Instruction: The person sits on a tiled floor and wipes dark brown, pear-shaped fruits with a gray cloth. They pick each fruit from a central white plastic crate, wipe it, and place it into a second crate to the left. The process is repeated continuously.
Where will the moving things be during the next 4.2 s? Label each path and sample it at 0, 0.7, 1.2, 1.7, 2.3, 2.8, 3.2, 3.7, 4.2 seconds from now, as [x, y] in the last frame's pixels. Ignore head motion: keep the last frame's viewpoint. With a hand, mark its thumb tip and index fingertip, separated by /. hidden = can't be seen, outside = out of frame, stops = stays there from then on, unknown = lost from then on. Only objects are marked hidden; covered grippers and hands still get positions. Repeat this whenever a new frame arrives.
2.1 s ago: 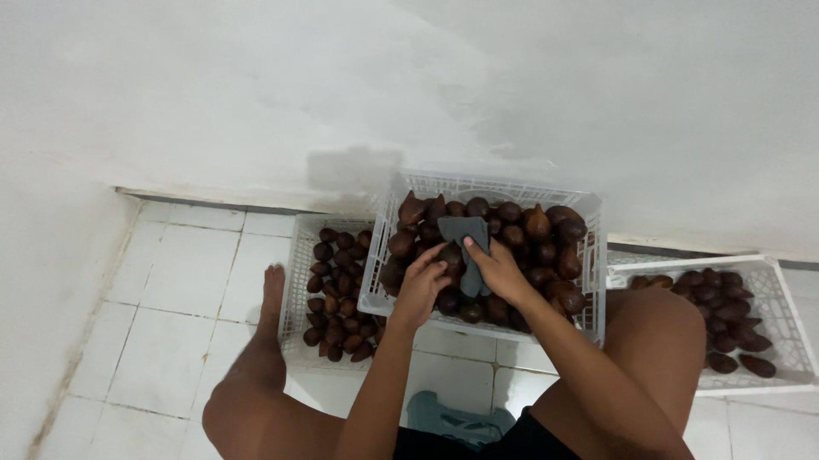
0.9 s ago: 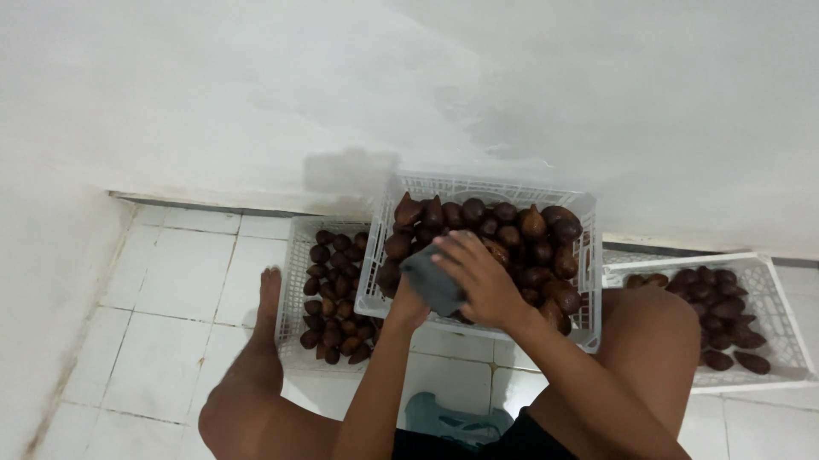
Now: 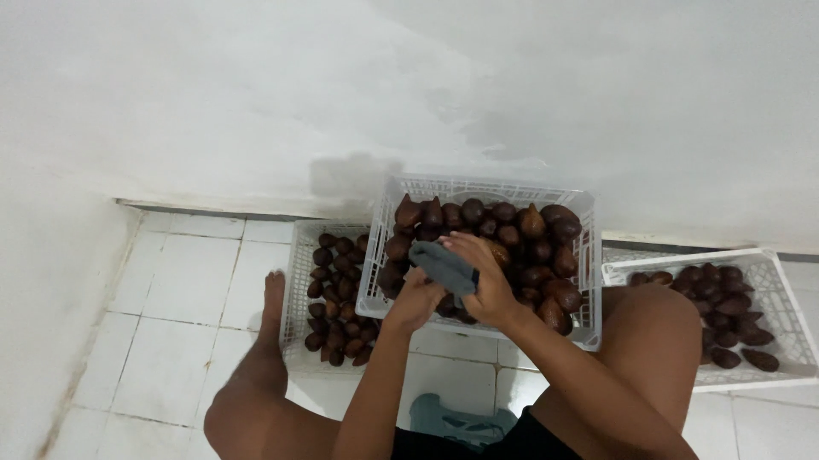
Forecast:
gray cloth: [443, 267] [485, 234] [463, 248] [441, 271] [441, 275] [460, 259] [467, 254] [457, 267] [444, 278]
dark brown pear-shaped fruit: hidden [448, 258] [448, 271] hidden hidden [440, 274] [446, 275] [443, 283] hidden
left hand: [454, 275]/[461, 265] [441, 267]/[452, 252] [454, 276]/[461, 265] [457, 276]/[459, 285] [445, 274]/[446, 273] [448, 271]/[451, 264] [465, 280]/[463, 265] [458, 278]/[462, 281] [449, 280]/[455, 291]
right hand: [461, 280]/[444, 242] [493, 238]/[484, 236] [464, 244]/[462, 261] [456, 279]/[442, 249] [469, 287]/[445, 252] [456, 270]/[451, 254] [475, 253]/[463, 264] [465, 272]/[452, 255] [457, 291]/[446, 257]

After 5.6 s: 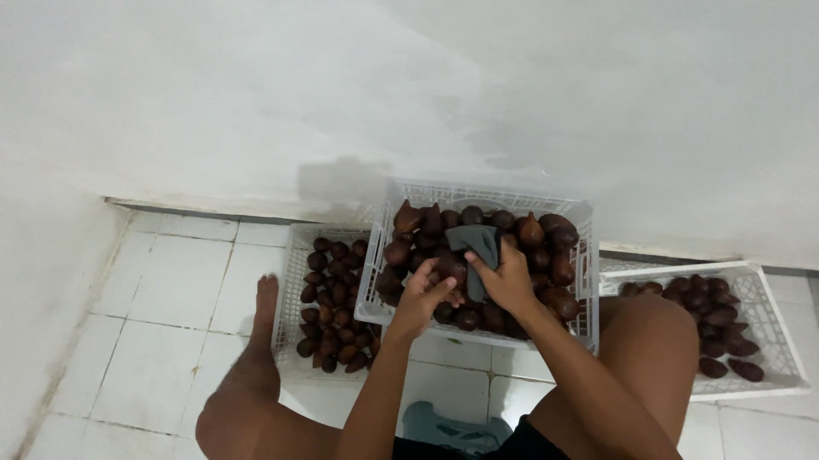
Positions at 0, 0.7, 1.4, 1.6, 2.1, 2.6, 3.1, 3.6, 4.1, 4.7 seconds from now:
gray cloth: [476, 250] [460, 286] [322, 364] [330, 336] [352, 303] [327, 292] [287, 324] [411, 297] [470, 250] [518, 276]
dark brown pear-shaped fruit: [449, 271] [435, 304] [303, 386] [314, 346] hidden hidden hidden hidden hidden hidden
left hand: [452, 280]/[453, 264] [426, 298]/[424, 292] [214, 273]/[251, 265] [200, 276]/[229, 268] [202, 267]/[220, 262] [203, 271]/[221, 265] [258, 272]/[265, 294] [400, 276]/[403, 262] [443, 227]/[447, 219] [506, 251]/[504, 243]
right hand: [473, 254]/[479, 243] [444, 317]/[439, 276] [305, 384]/[310, 366] [305, 345]/[330, 328] [330, 305]/[367, 303] [306, 294]/[341, 292] [290, 330]/[286, 326] [424, 294]/[419, 266] [489, 273]/[508, 222] [520, 279]/[518, 256]

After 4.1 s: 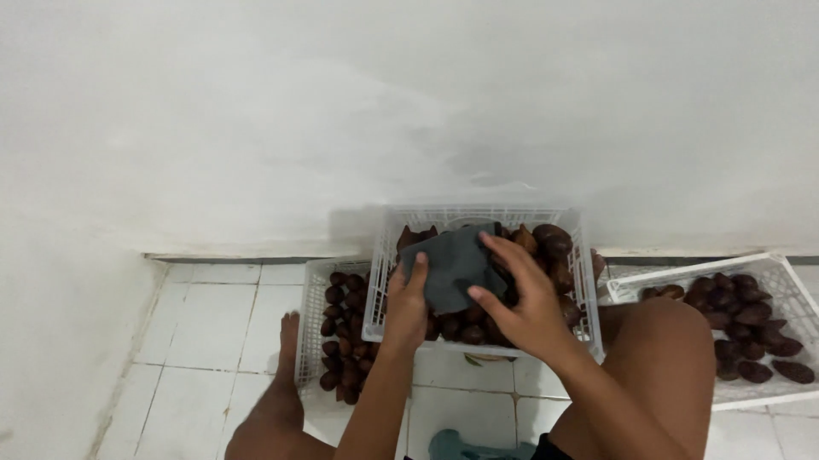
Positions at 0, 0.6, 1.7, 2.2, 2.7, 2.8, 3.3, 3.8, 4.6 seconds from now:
gray cloth: [454, 267] [510, 290] [572, 236] [537, 246] [495, 275] [496, 285] [438, 296] [465, 286] [442, 281]
reddish-brown pointed fruit: hidden hidden [491, 272] [484, 274] [469, 288] [471, 294] [453, 292] [435, 290] [426, 289]
left hand: [427, 248]/[435, 242] [491, 266]/[490, 259] [501, 277]/[483, 250] [489, 282]/[481, 269] [478, 294]/[472, 273] [476, 303]/[477, 282] [442, 305]/[450, 293] [421, 301]/[424, 278] [420, 298]/[422, 280]
right hand: [471, 286]/[483, 238] [514, 292]/[510, 271] [577, 230]/[591, 214] [537, 261]/[541, 229] [485, 280]/[486, 252] [488, 271]/[490, 258] [438, 320]/[429, 287] [468, 283]/[466, 275] [441, 301]/[448, 266]

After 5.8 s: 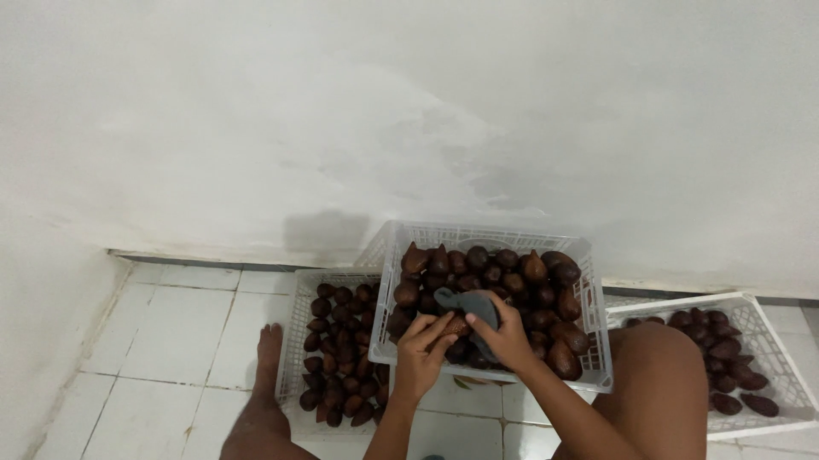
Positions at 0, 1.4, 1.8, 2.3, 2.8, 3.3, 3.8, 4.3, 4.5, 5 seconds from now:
gray cloth: [473, 312] [454, 319] [475, 313] [460, 316] [469, 307] [455, 311] [453, 309] [454, 311] [452, 314] [465, 308]
reddish-brown pointed fruit: [456, 325] hidden [450, 319] [441, 329] [449, 318] [436, 320] [434, 321] [437, 323] [440, 323] [447, 322]
left hand: [455, 334]/[453, 311] [446, 330]/[452, 316] [440, 325]/[441, 309] [451, 334]/[451, 324] [454, 332]/[445, 317] [449, 326]/[439, 296] [443, 326]/[433, 316] [448, 328]/[447, 303] [438, 316]/[437, 306] [450, 332]/[442, 304]
right hand: [467, 315]/[466, 297] [457, 339]/[449, 312] [477, 308]/[473, 302] [458, 330]/[456, 301] [467, 323]/[468, 291] [454, 335]/[458, 297] [456, 330]/[457, 293] [456, 328]/[456, 294] [453, 338]/[451, 301] [466, 313]/[461, 296]

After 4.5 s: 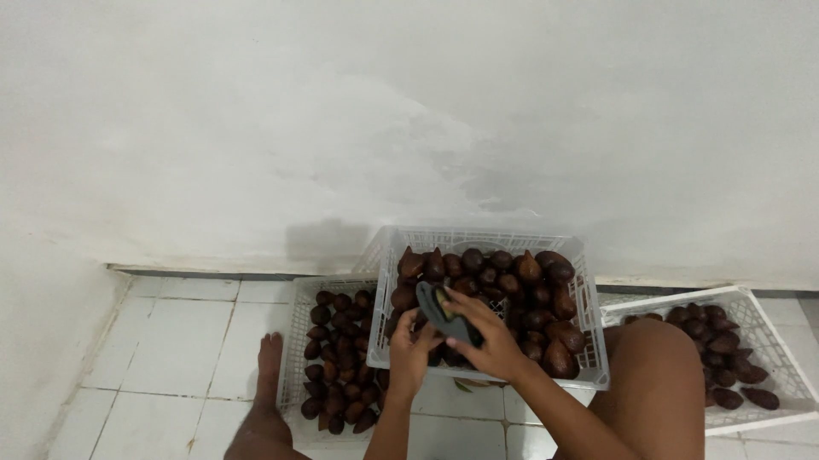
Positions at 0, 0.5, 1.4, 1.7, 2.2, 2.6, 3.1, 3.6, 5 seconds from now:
gray cloth: [445, 316] [459, 310] [478, 303] [502, 286] [477, 295] [440, 322] [453, 311] [462, 304] [468, 322]
reddish-brown pointed fruit: [435, 325] [441, 324] [467, 332] [451, 312] [450, 312] [450, 317] [451, 322] [451, 328] [452, 316]
left hand: [432, 318]/[432, 308] [445, 334]/[437, 306] [472, 350]/[458, 326] [452, 335]/[437, 317] [458, 334]/[440, 319] [456, 345]/[456, 327] [458, 342]/[460, 326] [461, 338]/[453, 310] [450, 331]/[440, 323]
right hand: [447, 340]/[444, 303] [460, 314]/[455, 297] [473, 302]/[477, 301] [508, 285]/[509, 279] [503, 286]/[485, 290] [444, 340]/[442, 308] [455, 318]/[457, 298] [455, 313]/[476, 315] [476, 294]/[464, 303]

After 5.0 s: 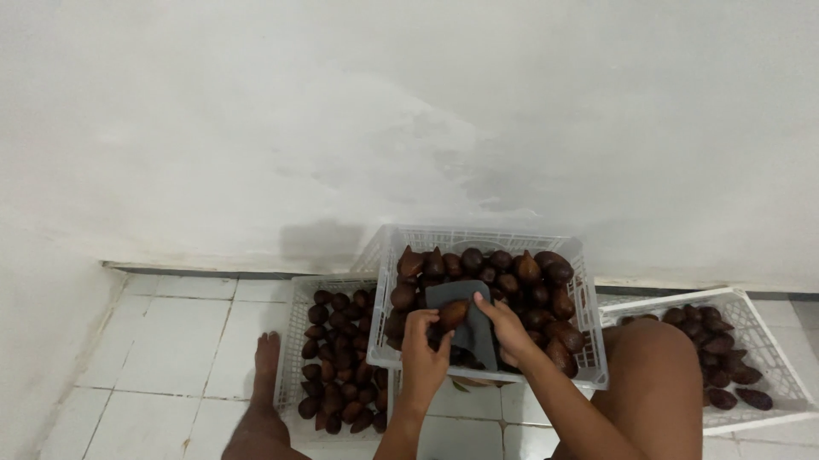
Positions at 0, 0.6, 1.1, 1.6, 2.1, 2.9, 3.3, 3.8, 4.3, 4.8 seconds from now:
gray cloth: [467, 321] [495, 279] [465, 309] [364, 321] [312, 361] [327, 362] [315, 358] [288, 354] [425, 334] [476, 276]
reddish-brown pointed fruit: [452, 314] [443, 306] [442, 317] [344, 337] [283, 350] hidden hidden hidden hidden hidden
left hand: [449, 329]/[439, 321] [445, 324]/[434, 301] [426, 326]/[429, 301] [331, 325]/[330, 303] [240, 336]/[241, 326] [216, 330]/[212, 323] [229, 331]/[224, 324] [249, 317]/[259, 319] [397, 325]/[396, 316] [458, 287]/[444, 263]
right hand: [476, 292]/[463, 301] [525, 273]/[518, 267] [455, 326]/[461, 273] [363, 346]/[354, 312] [284, 343]/[308, 333] [313, 356]/[334, 344] [301, 349]/[329, 337] [278, 347]/[292, 330] [430, 303]/[429, 281] [536, 292]/[534, 274]

